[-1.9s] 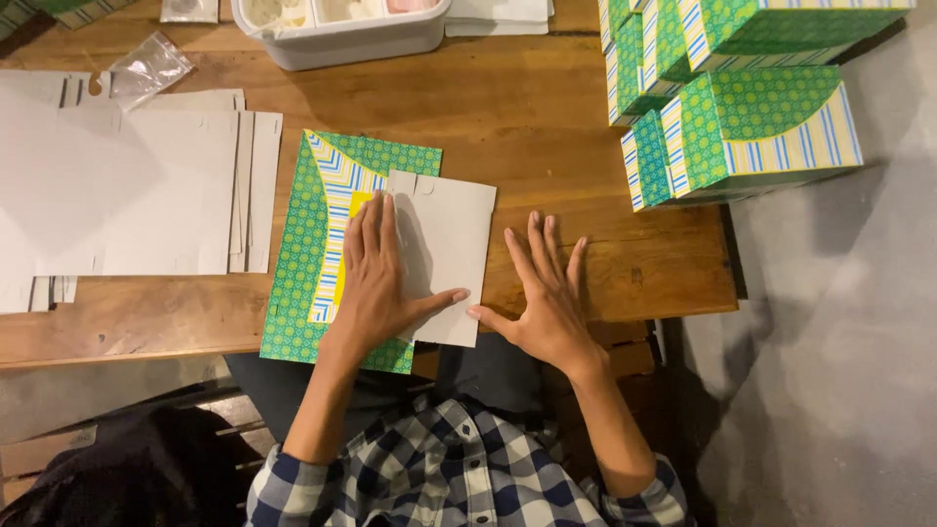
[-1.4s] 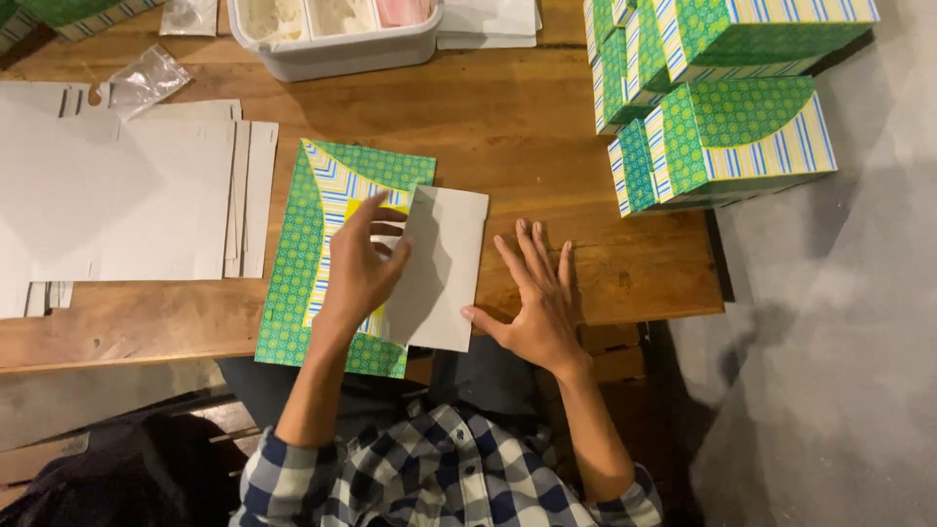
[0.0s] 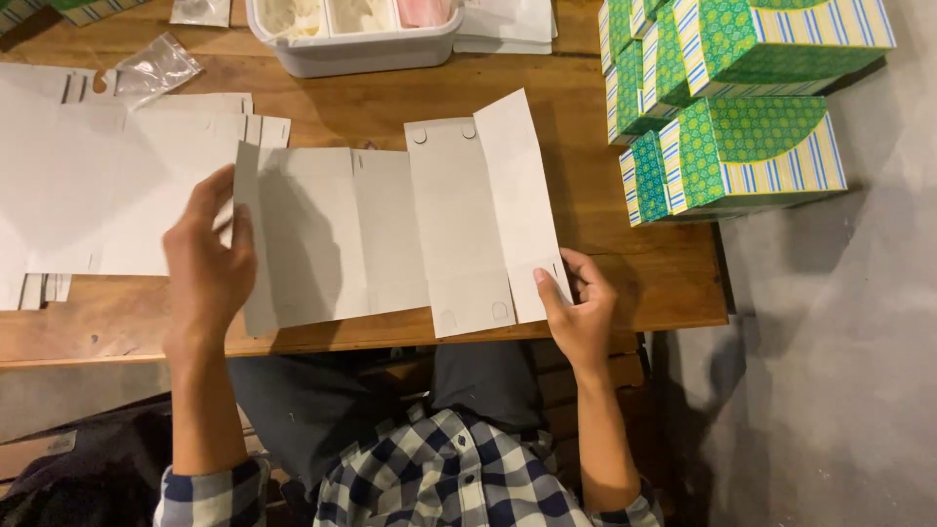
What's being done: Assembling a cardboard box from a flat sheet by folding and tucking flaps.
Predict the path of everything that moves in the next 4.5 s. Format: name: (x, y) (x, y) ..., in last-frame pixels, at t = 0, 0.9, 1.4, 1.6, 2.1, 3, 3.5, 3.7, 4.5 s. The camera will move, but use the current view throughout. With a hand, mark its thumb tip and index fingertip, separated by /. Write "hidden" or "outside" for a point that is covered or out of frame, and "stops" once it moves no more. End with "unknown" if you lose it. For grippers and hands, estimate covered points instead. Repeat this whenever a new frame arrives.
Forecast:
green patterned cardboard box blank with white inside: (392, 231) (390, 217) (390, 209) (391, 209) (390, 210) (400, 205) (404, 203) (408, 210) (413, 211)
left hand: (239, 209)/(235, 167) (488, 316)/(480, 252) (475, 265)/(489, 256) (473, 258)/(488, 251) (482, 259)/(495, 250) (492, 261)/(513, 250) (490, 260)/(509, 250) (497, 265)/(517, 250) (506, 275)/(524, 263)
right hand: (540, 272)/(550, 253) (535, 288)/(533, 241) (509, 309)/(522, 290) (506, 313)/(518, 291) (524, 287)/(530, 263) (525, 274)/(539, 258) (521, 280)/(531, 262) (532, 287)/(549, 269) (538, 276)/(564, 257)

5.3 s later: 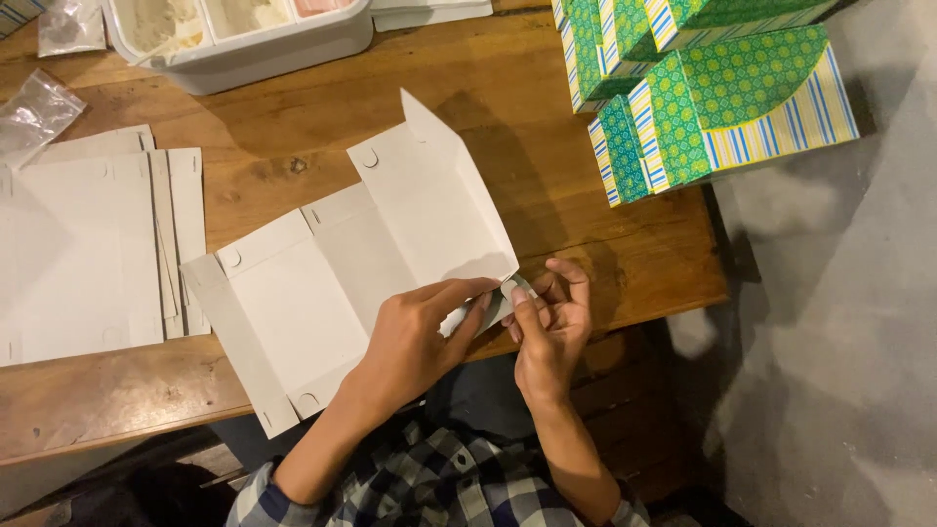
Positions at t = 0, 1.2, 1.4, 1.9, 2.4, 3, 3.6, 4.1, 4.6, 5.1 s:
green patterned cardboard box blank with white inside: (359, 252) (364, 256) (363, 258) (351, 266) (360, 268) (399, 240) (391, 225) (370, 227) (346, 222) (355, 220)
left hand: (483, 305)/(497, 286) (480, 310)/(498, 293) (491, 313)/(501, 303) (482, 311)/(492, 309) (464, 350)/(480, 354) (394, 381)/(397, 370) (442, 386)/(403, 333) (338, 331)/(338, 320) (338, 332)/(332, 320) (355, 343)/(358, 336)
right hand: (519, 290)/(549, 265) (523, 305)/(534, 288) (518, 306)/(529, 293) (506, 301)/(507, 281) (505, 194)/(509, 147) (507, 303)/(510, 240) (430, 342)/(418, 296) (438, 345)/(416, 349) (391, 338)/(388, 347) (375, 345)/(378, 352)

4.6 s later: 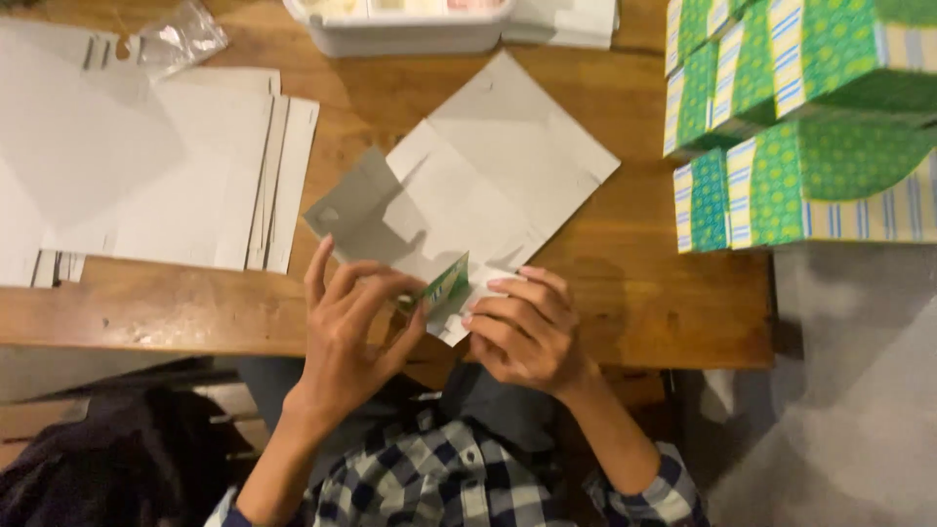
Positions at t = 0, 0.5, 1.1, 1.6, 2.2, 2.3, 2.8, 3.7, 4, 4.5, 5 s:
green patterned cardboard box blank with white inside: (457, 202) (462, 203) (456, 193) (456, 188) (459, 181) (457, 184) (466, 188) (462, 199) (466, 203) (467, 202) (462, 189)
left hand: (422, 299)/(421, 287) (432, 314)/(439, 308) (435, 316)/(446, 301) (434, 314)/(440, 296) (441, 329)/(445, 297) (459, 336)/(446, 296) (426, 319)/(435, 306) (395, 314)/(401, 303) (397, 309)/(400, 306) (442, 324)/(432, 290) (418, 272)/(422, 267)
right hand: (468, 318)/(463, 325) (449, 321)/(451, 328) (461, 310)/(454, 317) (455, 310)/(441, 317) (457, 308)/(450, 313) (457, 319)/(452, 314) (442, 304)/(447, 295) (411, 306)/(419, 304) (415, 308)/(419, 308) (475, 310)/(453, 276) (474, 288)/(469, 257)

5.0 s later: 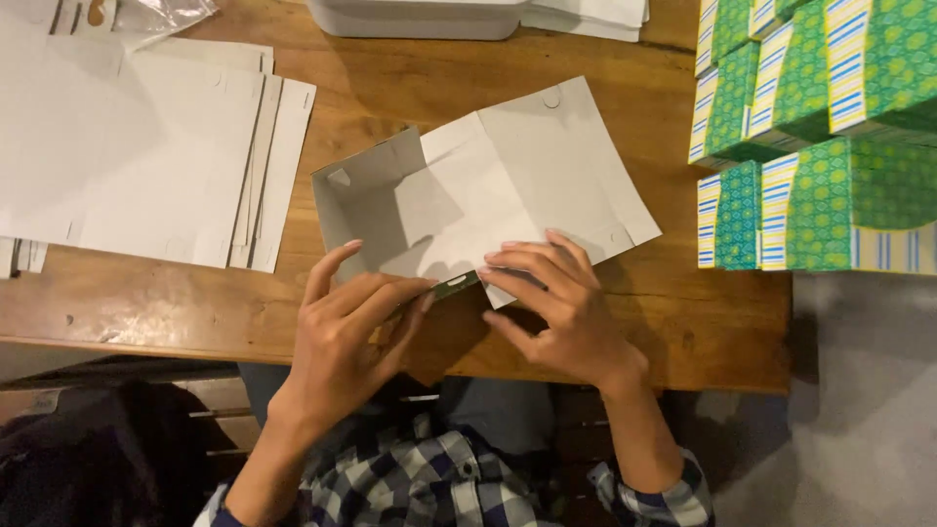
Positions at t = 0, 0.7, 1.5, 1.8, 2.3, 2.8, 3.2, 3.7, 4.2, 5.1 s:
green patterned cardboard box blank with white inside: (476, 202) (474, 204) (457, 213) (456, 207) (453, 214) (453, 213) (462, 211) (458, 208) (460, 214) (444, 216)
left hand: (423, 295)/(428, 290) (429, 325)/(450, 320) (448, 326)/(444, 314) (439, 315)/(450, 296) (448, 315)/(443, 314) (448, 304)/(434, 297) (456, 302)/(460, 285) (458, 291)/(461, 282) (467, 298)/(468, 291) (454, 301)/(464, 280)
right hand: (482, 310)/(480, 277) (495, 273)/(492, 274) (455, 283)/(462, 295) (446, 282)/(440, 260) (545, 294)/(527, 296) (531, 308)/(517, 350) (524, 297)/(524, 348) (521, 291)/(519, 343) (484, 310)/(491, 309) (476, 314)/(474, 324)

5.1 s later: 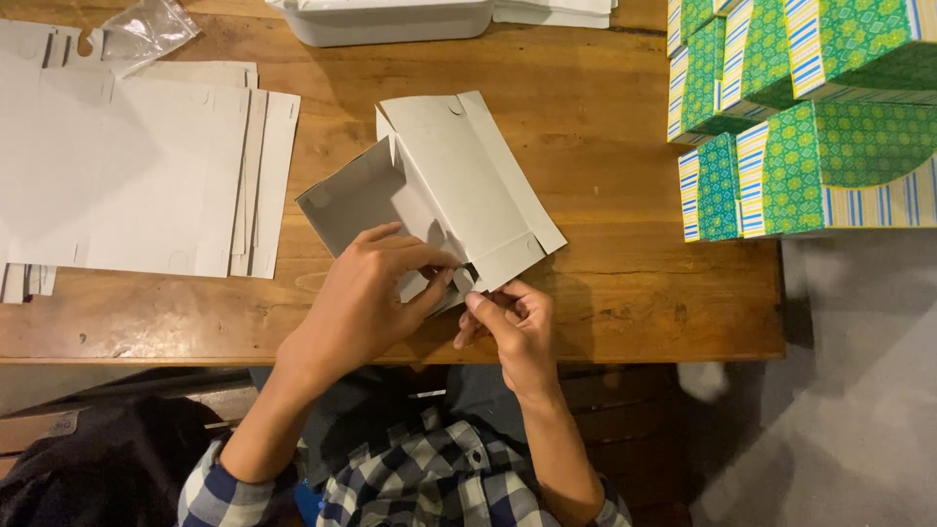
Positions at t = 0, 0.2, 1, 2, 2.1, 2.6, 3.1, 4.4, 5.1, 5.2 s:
green patterned cardboard box blank with white inside: (430, 205) (428, 203) (429, 207) (441, 222) (440, 223) (431, 230) (481, 191) (437, 209) stops
left hand: (446, 284)/(454, 264) (451, 283)/(455, 267) (447, 287)/(458, 273) (462, 305)/(469, 295) (467, 307)/(474, 297) (465, 327)/(474, 271) (381, 368)/(398, 289) (364, 307)/(427, 285) (431, 297)/(424, 291) (437, 289)/(425, 284)
right hand: (468, 297)/(468, 306) (472, 283)/(467, 306) (469, 285)/(472, 303) (478, 303)/(479, 306) (475, 297)/(474, 303) (458, 286)/(475, 310) (535, 237)/(549, 242) (475, 159)/(482, 126) (499, 295)/(487, 288) (510, 294)/(496, 290)

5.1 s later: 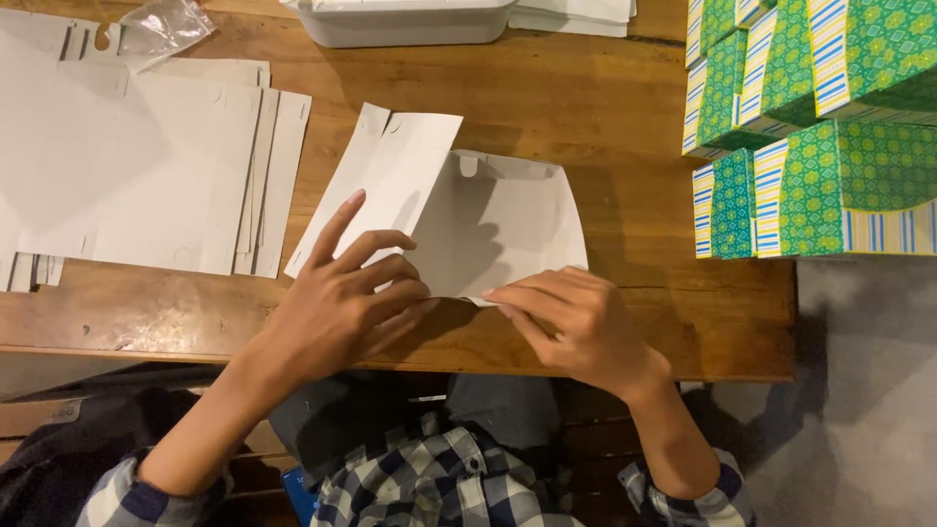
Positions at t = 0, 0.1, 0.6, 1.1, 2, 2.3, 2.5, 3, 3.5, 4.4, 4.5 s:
green patterned cardboard box blank with white inside: (444, 217) (446, 215) (447, 206) (470, 207) (498, 218) stops
left hand: (431, 304)/(424, 297) (437, 296)/(425, 291) (429, 285)/(420, 285) (465, 277)/(466, 274) (490, 295)/(511, 285) (496, 293)/(517, 286) (497, 290)/(518, 285) (490, 295)/(503, 271) (486, 293)/(503, 271) (497, 311)/(500, 295) (502, 307)/(501, 298)
right hand: (501, 305)/(488, 298) (512, 305)/(497, 300) (526, 299)/(515, 294) (490, 310)/(494, 311) (506, 314)/(510, 323) (512, 316)/(510, 325) (510, 318)/(509, 327) (510, 312)/(504, 322) stops

